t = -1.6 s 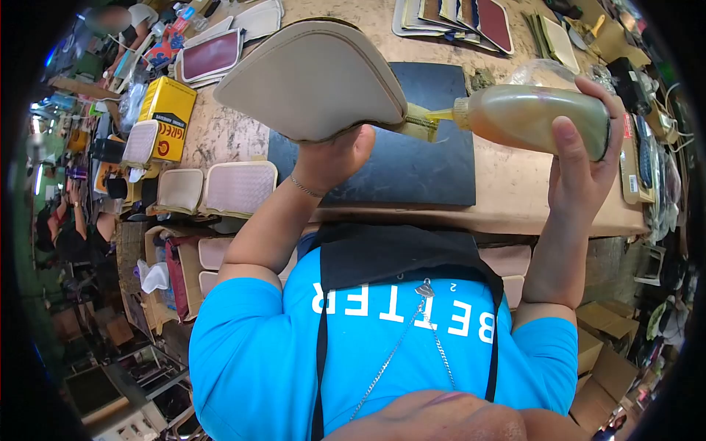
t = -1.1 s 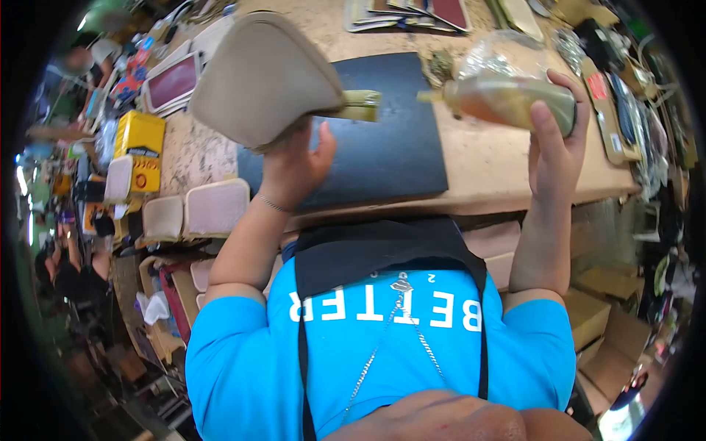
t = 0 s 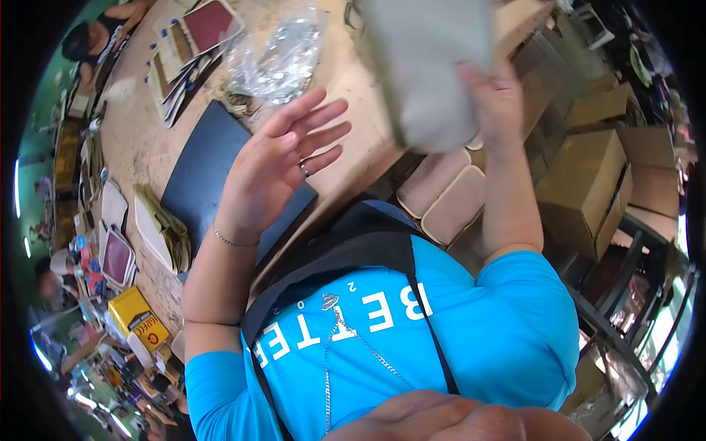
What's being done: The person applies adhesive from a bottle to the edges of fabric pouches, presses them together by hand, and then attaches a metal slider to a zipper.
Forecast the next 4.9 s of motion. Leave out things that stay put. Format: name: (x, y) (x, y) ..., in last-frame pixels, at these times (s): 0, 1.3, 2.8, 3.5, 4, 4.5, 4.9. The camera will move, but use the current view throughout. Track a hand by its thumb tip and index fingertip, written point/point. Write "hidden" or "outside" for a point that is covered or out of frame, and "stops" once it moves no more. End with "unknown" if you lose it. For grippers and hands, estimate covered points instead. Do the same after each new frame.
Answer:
squeeze bottle of amber glue: hidden (360, 68) (360, 68) (189, 45) (111, 257) (110, 271) (108, 268)
beige pouch with olive zipper: (430, 68) (482, 167) (482, 167) (482, 167) hidden hidden hidden
beige pouch with olive zipper: (157, 226) (149, 238) (207, 228) (157, 259) (171, 270) (172, 272) (162, 292)
left hand: (291, 130)/(322, 93) (130, 232)/(125, 231) (204, 251)/(198, 243) (176, 306)/(147, 264) (191, 315)/(166, 272) (193, 315)/(164, 270) (156, 341)/(138, 260)
right hand: (464, 69)/(460, 47) (517, 68)/(533, 68) (240, 142)/(232, 110) (211, 55)/outside (87, 243)/(75, 163) (95, 253)/(74, 190) (99, 260)/(73, 186)

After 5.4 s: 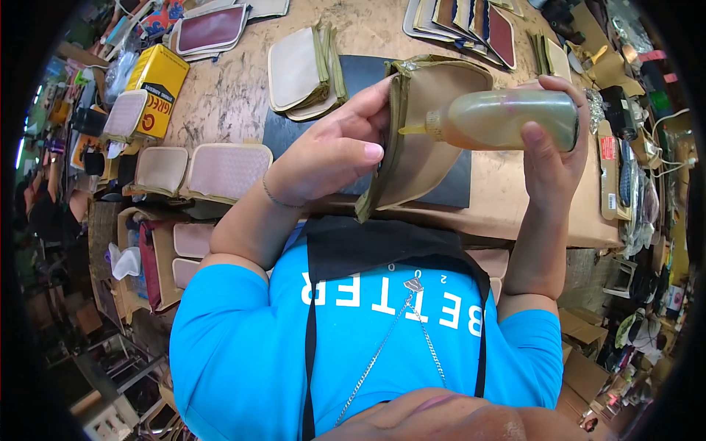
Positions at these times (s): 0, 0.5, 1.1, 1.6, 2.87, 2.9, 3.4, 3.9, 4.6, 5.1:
squeeze bottle of amber glue: (505, 120) (486, 139) (468, 158) (458, 176) (548, 139) (548, 139) (546, 150) (541, 149) (579, 130) (565, 110)
beige pouch with olive zipper: (425, 138) (424, 115) (417, 100) (405, 100) (411, 131) (411, 131) (413, 129) (412, 131) (441, 124) (446, 129)
left hand: (385, 153)/(414, 81) (365, 106)/(406, 59) (350, 80)/(388, 40) (324, 66)/(366, 26) (390, 134)/(401, 129) (390, 134)/(401, 129) (390, 131)/(399, 127) (391, 133)/(399, 130) (423, 163)/(439, 133) (424, 179)/(438, 148)
right hand: (527, 123)/(546, 78) (498, 145)/(523, 97) (474, 166)/(497, 117) (461, 188)/(479, 139) (568, 132)/(576, 113) (567, 131)/(575, 112) (566, 142)/(574, 119) (558, 143)/(569, 120) (604, 147)/(615, 131) (591, 118)/(604, 105)

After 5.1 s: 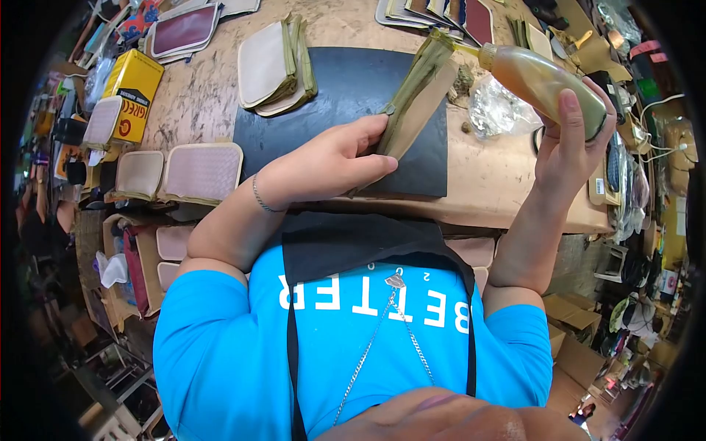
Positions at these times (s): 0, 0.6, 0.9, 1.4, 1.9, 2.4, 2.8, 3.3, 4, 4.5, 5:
squeeze bottle of amber glue: (543, 88) (517, 101) (506, 111) (485, 135) (464, 155) (451, 174) (463, 177) (558, 114) (553, 112) (555, 106) (561, 113)
beige pouch with olive zipper: (411, 114) (412, 121) (415, 127) (411, 119) (403, 113) (398, 108) (398, 92) (411, 128) (406, 128) (411, 125) (376, 60)
left hand: (389, 168)/(405, 134) (391, 166)/(413, 132) (388, 167)/(417, 130) (368, 163)/(414, 122) (369, 161)/(409, 119) (364, 141)/(400, 102) (357, 139)/(391, 96) (347, 172)/(384, 145) (349, 174)/(381, 143) (347, 172)/(380, 145) (355, 151)/(361, 102)
right hand: (572, 95)/(586, 82) (543, 102)/(564, 84) (529, 112)/(550, 89) (504, 132)/(527, 102) (478, 153)/(502, 118) (458, 178)/(486, 135) (477, 185)/(499, 136) (603, 126)/(603, 82) (586, 118)/(597, 74) (592, 116)/(598, 73) (605, 124)/(604, 88)

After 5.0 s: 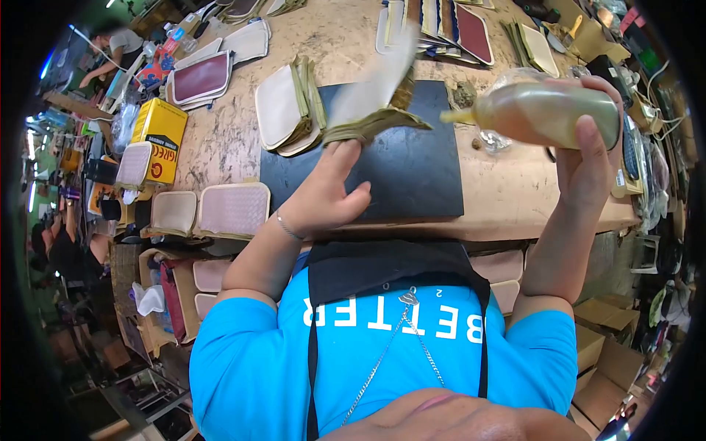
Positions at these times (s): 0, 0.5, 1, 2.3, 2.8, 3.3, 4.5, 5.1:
squeeze bottle of amber glue: (543, 115) (528, 121) (519, 116) (510, 134) (595, 167) (586, 170) (586, 184) (586, 184)
beige pouch with olive zipper: (373, 97) (297, 109) (298, 112) (289, 98) (347, 63) (568, 129) (580, 248) (580, 249)
beige pouch with olive zipper: (281, 106) (281, 106) (281, 106) (281, 106) (281, 106) (281, 106) (281, 106) (291, 92)
left hand: (365, 183)/(366, 138) (334, 147)/(327, 124) (336, 150)/(330, 127) (333, 144)/(318, 118) (390, 143)/(376, 104) (581, 196)/(573, 140) (562, 194)/(560, 193) (341, 114)/(338, 84)
right hand: (586, 113)/(583, 76) (562, 104)/(563, 77) (546, 100)/(551, 75) (529, 124)/(547, 86) (603, 174)/(609, 184) (582, 183)/(591, 179) (578, 252)/(582, 261) (597, 250)/(603, 260)

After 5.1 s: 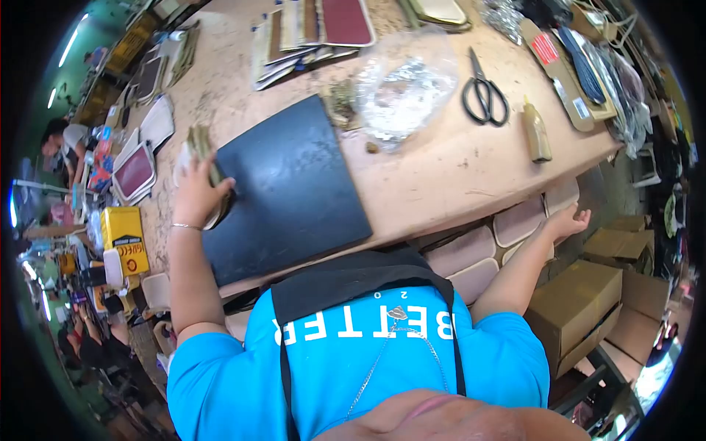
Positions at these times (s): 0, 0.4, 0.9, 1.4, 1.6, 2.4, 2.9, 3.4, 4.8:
squeeze bottle of amber glue: (536, 132) (536, 132) (536, 132) (536, 132) (536, 132) (359, 112) (206, 187) (208, 204) (215, 232)
beige pouch with olive zipper: (196, 165) (198, 179) (251, 229) (269, 248) (268, 238) (253, 173) (246, 202) (237, 212) (248, 209)
left hand: (227, 181)/(214, 153) (213, 202)/(205, 197) (209, 257)/(199, 246) (239, 287)/(228, 270) (217, 267)/(214, 258) (209, 231)/(207, 217) (218, 253)/(214, 242) (216, 260)/(211, 251) (177, 293)/(187, 215)
right hand: (575, 203)/(586, 211) (397, 107)/(422, 85) (251, 251)/(231, 235) (258, 281)/(248, 261) (421, 93)/(430, 70) (390, 129)/(424, 32) (195, 177)/(209, 97) (191, 195)/(206, 117) (214, 237)/(214, 156)

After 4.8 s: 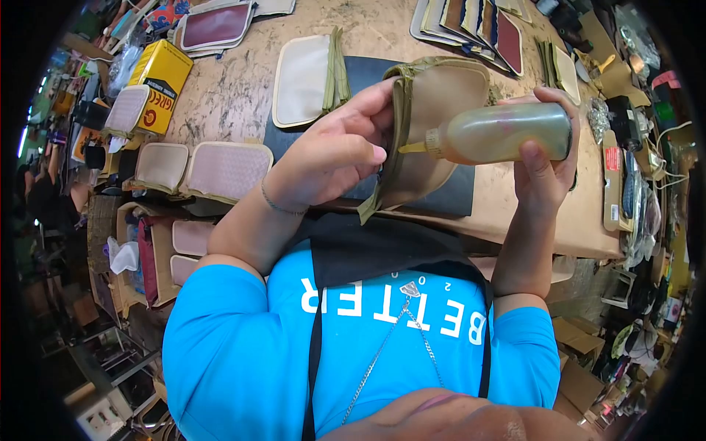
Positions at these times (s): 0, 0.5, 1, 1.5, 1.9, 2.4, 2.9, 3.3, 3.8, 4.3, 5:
squeeze bottle of amber glue: (502, 133) (494, 149) (478, 159) (465, 171) (455, 177) (519, 119) (550, 124) (539, 124) (531, 123) (529, 113) (566, 121)
beige pouch with olive zipper: (430, 130) (425, 127) (420, 120) (406, 108) (400, 97) (424, 102) (394, 121) (393, 121) (392, 122) (391, 123) (415, 99)
left hand: (384, 157)/(420, 87) (368, 115)/(414, 70) (363, 102)/(406, 60) (344, 87)/(393, 44) (333, 59)/(377, 18) (382, 122)/(414, 100) (384, 123)/(388, 118) (380, 124)/(385, 119) (379, 125)/(386, 119) (378, 126)/(384, 121) (393, 138)/(399, 94)
right hand: (529, 142)/(537, 87) (516, 161)/(529, 101) (490, 171)/(509, 113) (469, 181)/(490, 128) (459, 187)/(475, 136) (555, 121)/(527, 96) (581, 134)/(564, 113) (562, 118)/(572, 97) (547, 114)/(559, 91) (546, 104)/(559, 82) (597, 141)/(609, 109)

